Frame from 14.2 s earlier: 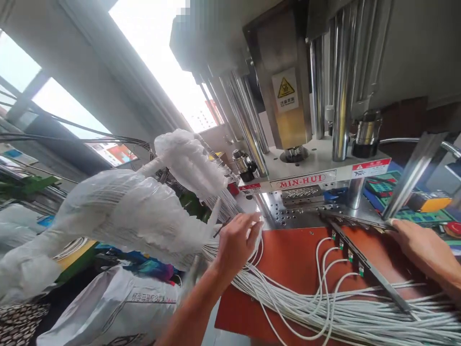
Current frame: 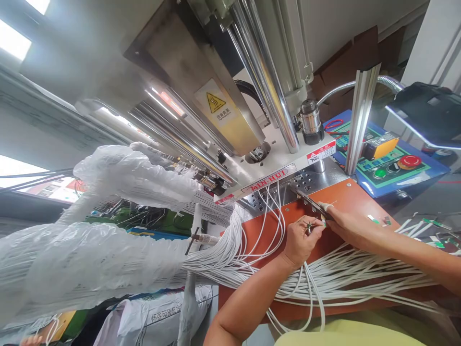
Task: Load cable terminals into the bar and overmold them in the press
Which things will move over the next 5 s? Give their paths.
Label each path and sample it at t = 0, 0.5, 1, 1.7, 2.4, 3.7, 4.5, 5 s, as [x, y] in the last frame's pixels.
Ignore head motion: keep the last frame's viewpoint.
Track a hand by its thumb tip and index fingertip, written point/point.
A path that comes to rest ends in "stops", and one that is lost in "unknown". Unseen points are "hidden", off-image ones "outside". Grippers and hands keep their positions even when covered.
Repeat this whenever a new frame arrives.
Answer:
metal terminal holder bar: [314, 205] [314, 206] [314, 207] [320, 206] [318, 206] [316, 211] [320, 208] [320, 212]
bunch of white cables with terminals: [306, 267] [304, 246] [298, 245] [304, 250] [303, 253] [297, 244] stops
left hand: [322, 227]/[323, 226] [300, 210]/[307, 209] [303, 213]/[304, 213] [313, 219]/[316, 219] [311, 221]/[315, 219] [290, 213]/[285, 203] [305, 215]/[309, 214] [307, 215]/[301, 207]

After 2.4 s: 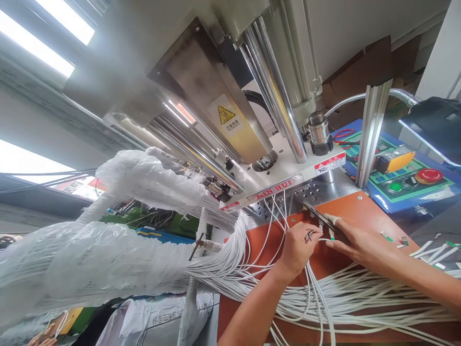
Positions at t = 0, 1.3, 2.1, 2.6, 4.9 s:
bunch of white cables with terminals: [310, 269] [303, 259] [306, 259] [305, 259] [308, 255]
left hand: [319, 235]/[323, 233] [296, 225]/[292, 214] [312, 227]/[316, 227] [314, 228]/[308, 219] [313, 220]/[311, 219]
right hand: [329, 239]/[326, 226] [330, 240]/[327, 231] [329, 240]/[325, 227] [330, 241]/[326, 225] [339, 242]/[339, 225]

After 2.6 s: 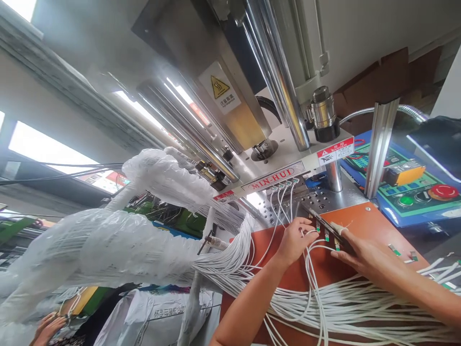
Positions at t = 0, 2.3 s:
right hand: [335, 248]/[333, 232] [345, 251]/[345, 233]

